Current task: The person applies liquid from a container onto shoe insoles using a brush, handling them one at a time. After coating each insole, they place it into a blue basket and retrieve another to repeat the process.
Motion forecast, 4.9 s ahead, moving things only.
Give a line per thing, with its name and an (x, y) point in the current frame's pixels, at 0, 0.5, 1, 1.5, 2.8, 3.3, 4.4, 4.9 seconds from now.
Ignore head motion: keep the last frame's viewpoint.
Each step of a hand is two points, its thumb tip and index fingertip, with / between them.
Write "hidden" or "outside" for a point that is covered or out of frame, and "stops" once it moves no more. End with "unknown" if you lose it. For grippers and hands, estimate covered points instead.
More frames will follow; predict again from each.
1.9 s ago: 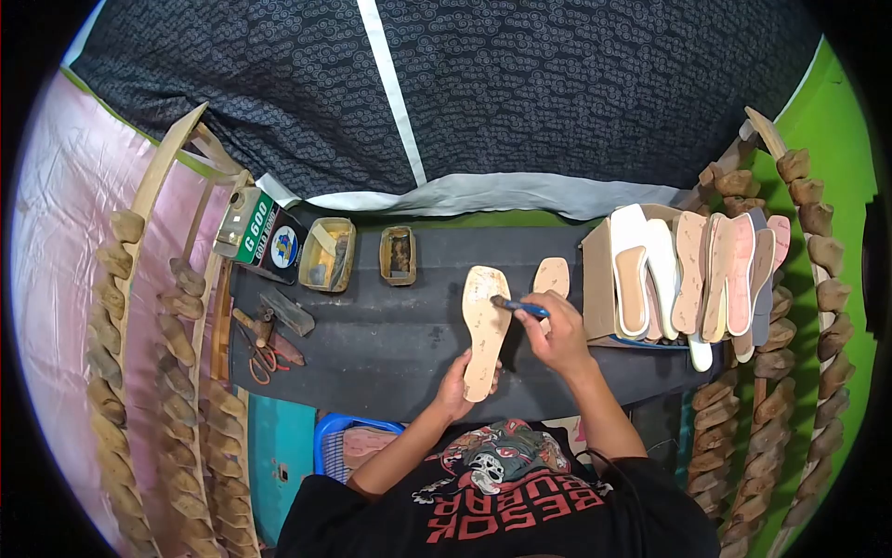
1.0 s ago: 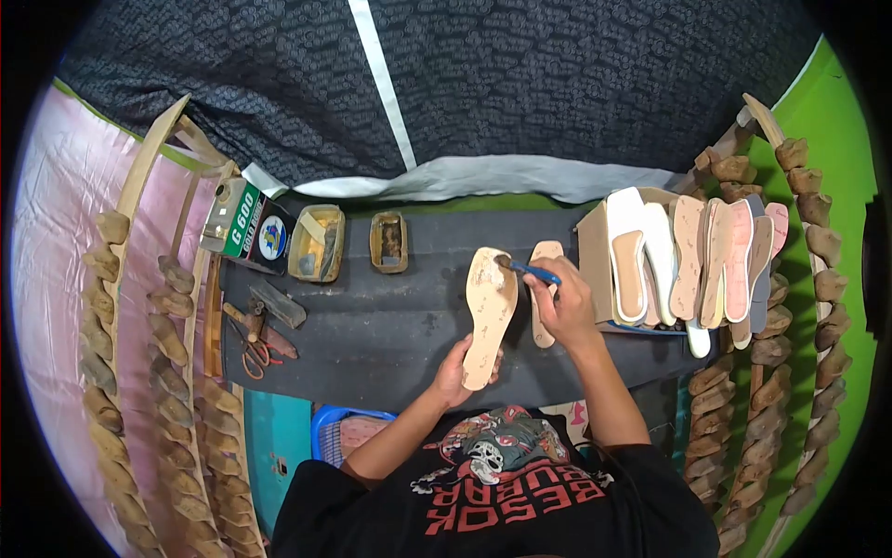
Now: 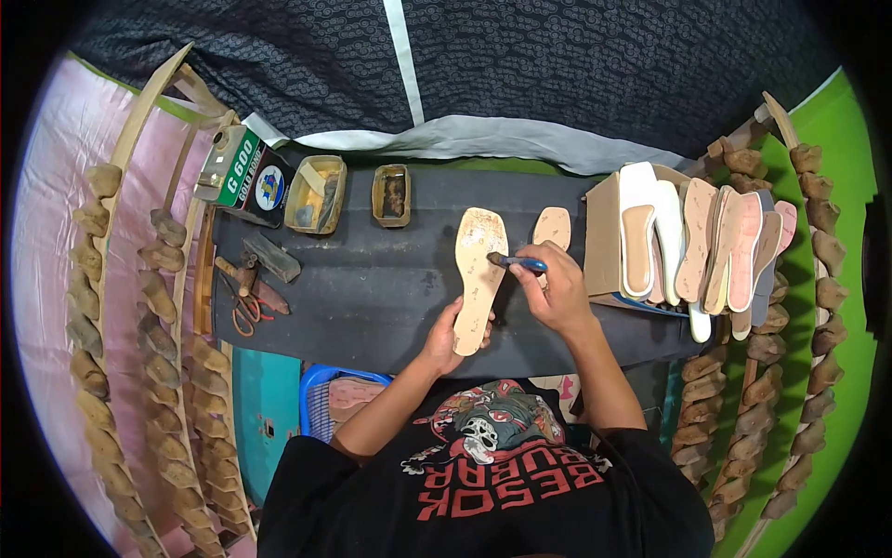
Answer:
tan shoe insole: (478, 279) (480, 284) (493, 279) (500, 267) (504, 279) (444, 289) (407, 277) (445, 268)
blue-handled brush: (517, 262) (500, 266) (525, 245) (543, 230) (522, 239) (441, 222) (413, 194) (458, 259)
left hand: (458, 297)/(487, 303) (458, 303)/(489, 309) (471, 297)/(501, 304) (479, 286)/(505, 286) (486, 297)/(500, 279) (430, 307)/(449, 293) (391, 294)/(414, 287) (426, 283)/(446, 269)
right hand: (517, 268)/(525, 257) (496, 272)/(503, 258) (524, 255)/(531, 242) (541, 241)/(550, 226) (521, 247)/(529, 234) (445, 230)/(446, 214) (414, 196)/(419, 189) (462, 259)/(466, 253)

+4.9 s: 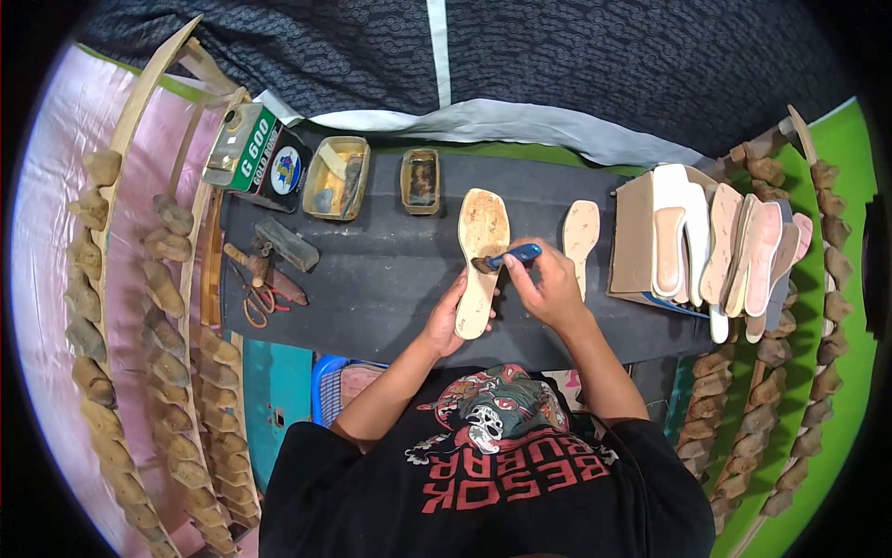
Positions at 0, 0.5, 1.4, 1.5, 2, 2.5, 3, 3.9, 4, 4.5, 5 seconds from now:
tan shoe insole: (481, 261) (500, 269) (499, 263) (495, 262) (509, 265) (516, 270) (513, 271) (498, 263) (495, 258) (500, 253) (505, 256)
blue-handled brush: (507, 257) (537, 271) (554, 253) (539, 270) (539, 238) (550, 243) (541, 259) (539, 256) (526, 279) (526, 282) (533, 264)
left hand: (463, 277)/(481, 262) (480, 287)/(502, 271) (477, 285)/(494, 262) (475, 282)/(491, 261) (486, 285)/(497, 262) (498, 294)/(501, 269) (498, 293)/(499, 268) (475, 289)/(485, 257) (474, 285)/(483, 253) stops
right hand: (512, 258)/(516, 251) (541, 273)/(545, 264) (559, 257)/(563, 250) (542, 275)/(545, 267) (540, 246)/(548, 232) (547, 247)/(559, 234) (543, 256)/(552, 247) (537, 264)/(544, 251) (527, 284)/(532, 270) (526, 286)/(531, 274) (534, 266)/(543, 252)

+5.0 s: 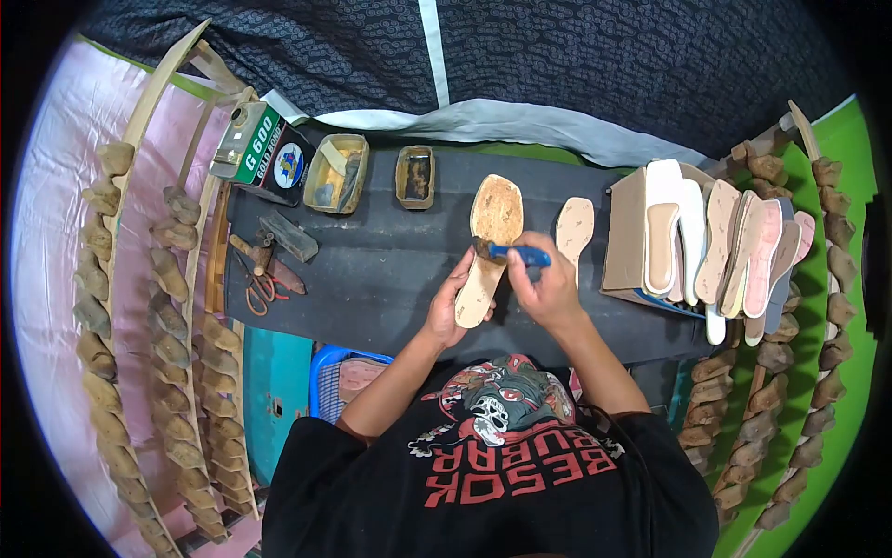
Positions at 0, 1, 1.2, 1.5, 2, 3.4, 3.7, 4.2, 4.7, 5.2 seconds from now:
tan shoe insole: (491, 248) (488, 246) (486, 242) (485, 237) (486, 229) stops
blue-handled brush: (510, 252) (515, 272) (535, 254) (524, 265) (532, 248) (523, 257) (503, 277) (502, 281) (496, 289) (508, 274)
left hand: (464, 273)/(475, 245) (465, 268)/(476, 241) (460, 263)/(471, 239) (459, 260)/(476, 243) (461, 257)/(475, 239) (463, 260)/(479, 239) (459, 267)/(474, 241) (447, 262)/(474, 238) (442, 258)/(476, 239) (458, 264)/(481, 235)
right hand: (512, 255)/(520, 241) (515, 272)/(524, 259) (533, 257)/(542, 242) (523, 265)/(530, 253) (532, 248)/(540, 237) (524, 262)/(534, 247) (503, 286)/(507, 268) (503, 290)/(510, 271) (494, 297)/(500, 279) (504, 273)/(514, 259)

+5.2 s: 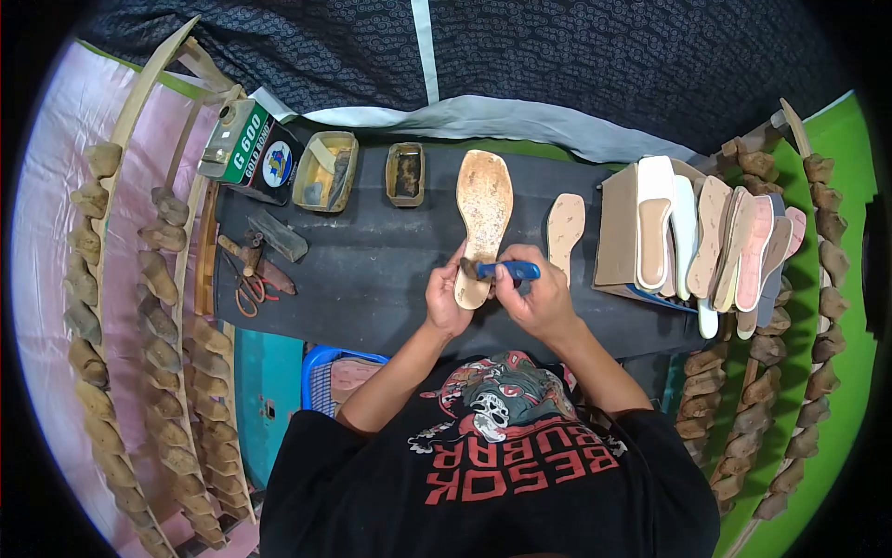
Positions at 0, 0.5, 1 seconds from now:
tan shoe insole: (482, 227) (459, 247) (435, 254)
blue-handled brush: (502, 271) (457, 209) (409, 179)
left hand: (450, 262)/(472, 232) (437, 272)/(458, 249) (416, 280)/(434, 259)
right hand: (498, 270)/(508, 256) (460, 215)/(464, 201) (411, 185)/(416, 174)

